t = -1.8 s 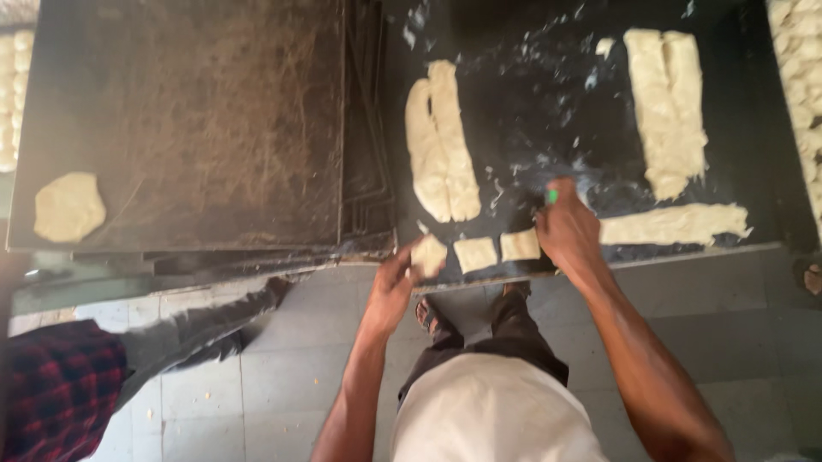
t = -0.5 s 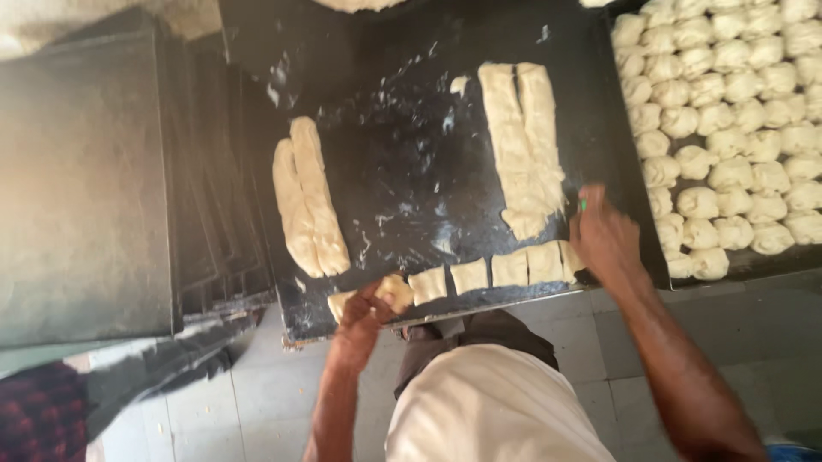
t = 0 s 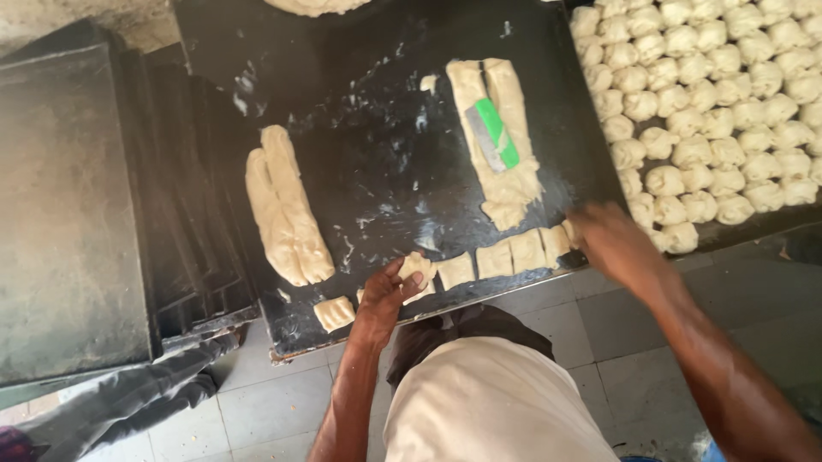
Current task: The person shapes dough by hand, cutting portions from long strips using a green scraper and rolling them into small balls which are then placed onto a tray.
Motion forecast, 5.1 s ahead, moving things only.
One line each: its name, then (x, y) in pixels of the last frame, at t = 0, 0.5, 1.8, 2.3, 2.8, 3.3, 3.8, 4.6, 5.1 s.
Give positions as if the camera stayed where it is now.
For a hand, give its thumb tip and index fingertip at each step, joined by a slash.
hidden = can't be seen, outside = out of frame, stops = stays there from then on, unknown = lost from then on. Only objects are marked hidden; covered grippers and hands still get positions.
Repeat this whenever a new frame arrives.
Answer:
dough portion: (415, 272) (451, 289) (489, 253) outside hidden hidden hidden hidden hidden
dough portion: (527, 250) (527, 250) (527, 250) (527, 250) (527, 250) (522, 254) (407, 202) (375, 288) (410, 279)
small dough scrap: (556, 243) (556, 243) (556, 243) (556, 243) (556, 243) (543, 256) (487, 234) (402, 200) (402, 200)
left hand: (421, 280)/(417, 256) (442, 313)/(449, 280) (478, 263)/(486, 250) (623, 229)/(649, 216) (472, 247)/(481, 234) (501, 269)/(519, 247) (400, 196)/(396, 173) (381, 277)/(398, 257) (410, 284)/(416, 259)
right hand: (576, 239)/(570, 210) (449, 295)/(454, 262) (483, 301)/(489, 264) outside outside (537, 285)/(543, 272) (417, 229)/(409, 225) (396, 311)/(369, 291) (427, 296)/(424, 285)

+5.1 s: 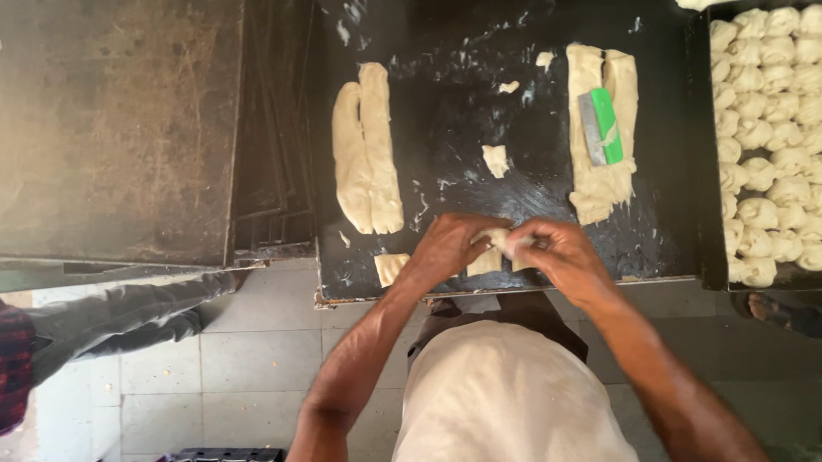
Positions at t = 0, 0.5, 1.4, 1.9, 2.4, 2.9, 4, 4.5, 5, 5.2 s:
dough portion: (501, 240) (633, 213) hidden hidden hidden hidden hidden hidden hidden hidden
dough portion: (559, 269) (559, 269) (559, 269) (565, 245) (438, 226) (492, 249) (564, 221) (774, 179) hidden hidden
dough portion: (513, 266) (513, 266) (513, 266) (513, 266) (513, 266) (513, 266) (513, 266) (513, 266) (513, 266) (520, 246)
left hand: (494, 246)/(509, 221) (609, 216)/(619, 210) (561, 199)/(565, 187) (580, 271)/(579, 218) (434, 225)/(430, 214) (489, 260)/(499, 244) (573, 215)/(574, 204) (691, 182)/(700, 171) (539, 245)/(535, 219) (525, 260)/(543, 242)
right hand: (515, 260)/(509, 249) (616, 250)/(628, 211) outside (579, 248)/(578, 230) (508, 179)/(499, 172) (506, 257)/(506, 243) (583, 250)/(592, 209) outside/(804, 152) outside outside

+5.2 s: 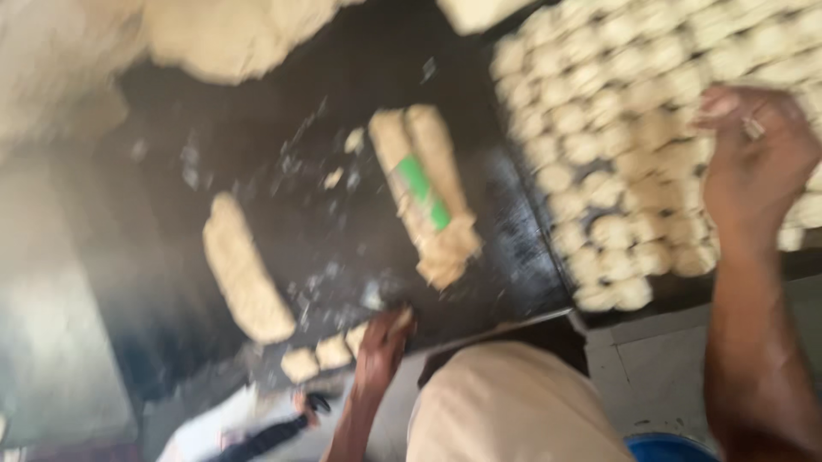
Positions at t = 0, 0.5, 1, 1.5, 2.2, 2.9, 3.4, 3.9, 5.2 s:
dough portion: (401, 320) (368, 312) (413, 314) (322, 375) (349, 338) hidden hidden hidden hidden
dough portion: (358, 339) (358, 339) (358, 339) (358, 339) (358, 339) (358, 339) (344, 334) (378, 356) (364, 361)
left hand: (402, 336)/(411, 318) (368, 320)/(366, 294) (420, 316)/(425, 293) (335, 364)/(352, 343) (349, 334)/(363, 310) (368, 291)/(379, 286) (338, 346)/(346, 334) (369, 367)/(377, 341) (355, 378)/(352, 355)
right hand: (720, 120)/(709, 119) (414, 312)/(403, 292) (425, 394)/(414, 377) (336, 392)/(323, 380) (363, 367)/(344, 348) unknown

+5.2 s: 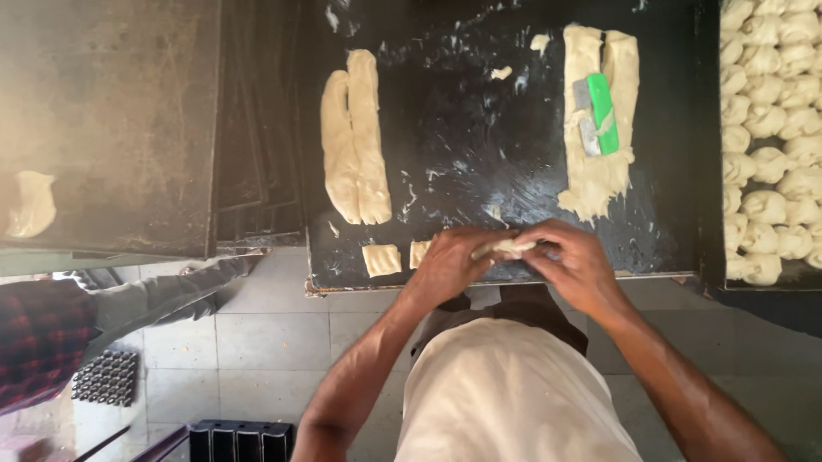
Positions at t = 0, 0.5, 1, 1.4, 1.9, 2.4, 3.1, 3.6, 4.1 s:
dough portion: (509, 246) (637, 198) outside hidden hidden hidden hidden hidden hidden
dough portion: (421, 254) (421, 254) (421, 254) (417, 246) (455, 204) (479, 240) (496, 252) (588, 224) outside
left hand: (503, 259)/(509, 232) (611, 211)/(617, 199) (628, 165)/(664, 149) (443, 243)/(444, 215) (448, 209)/(457, 191) (484, 246)/(485, 231) (489, 257)/(512, 235) (588, 221)/(599, 209) (606, 168)/(609, 159)
right hand: (518, 262)/(509, 252) (620, 237)/(626, 206) outside outside (553, 201)/(561, 182) (578, 276)/(573, 255) (505, 271)/(507, 243) (590, 262)/(601, 223) outside

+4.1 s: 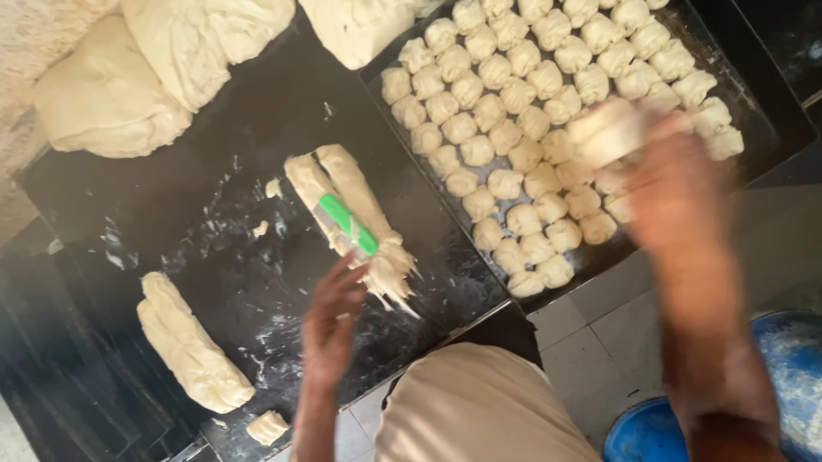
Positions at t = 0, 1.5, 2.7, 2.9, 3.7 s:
dough portion: (267, 427) (355, 382) (361, 339) (390, 323) (744, 62)
left hand: (353, 304)/(360, 284) (356, 390)/(358, 362) (358, 351)/(351, 330) (382, 336)/(394, 314) (395, 293)/(399, 271)
right hand: (618, 167)/(626, 138) (397, 399)/(384, 387) (381, 395)/(360, 367) (397, 345)/(388, 328) (719, 90)/(795, 40)

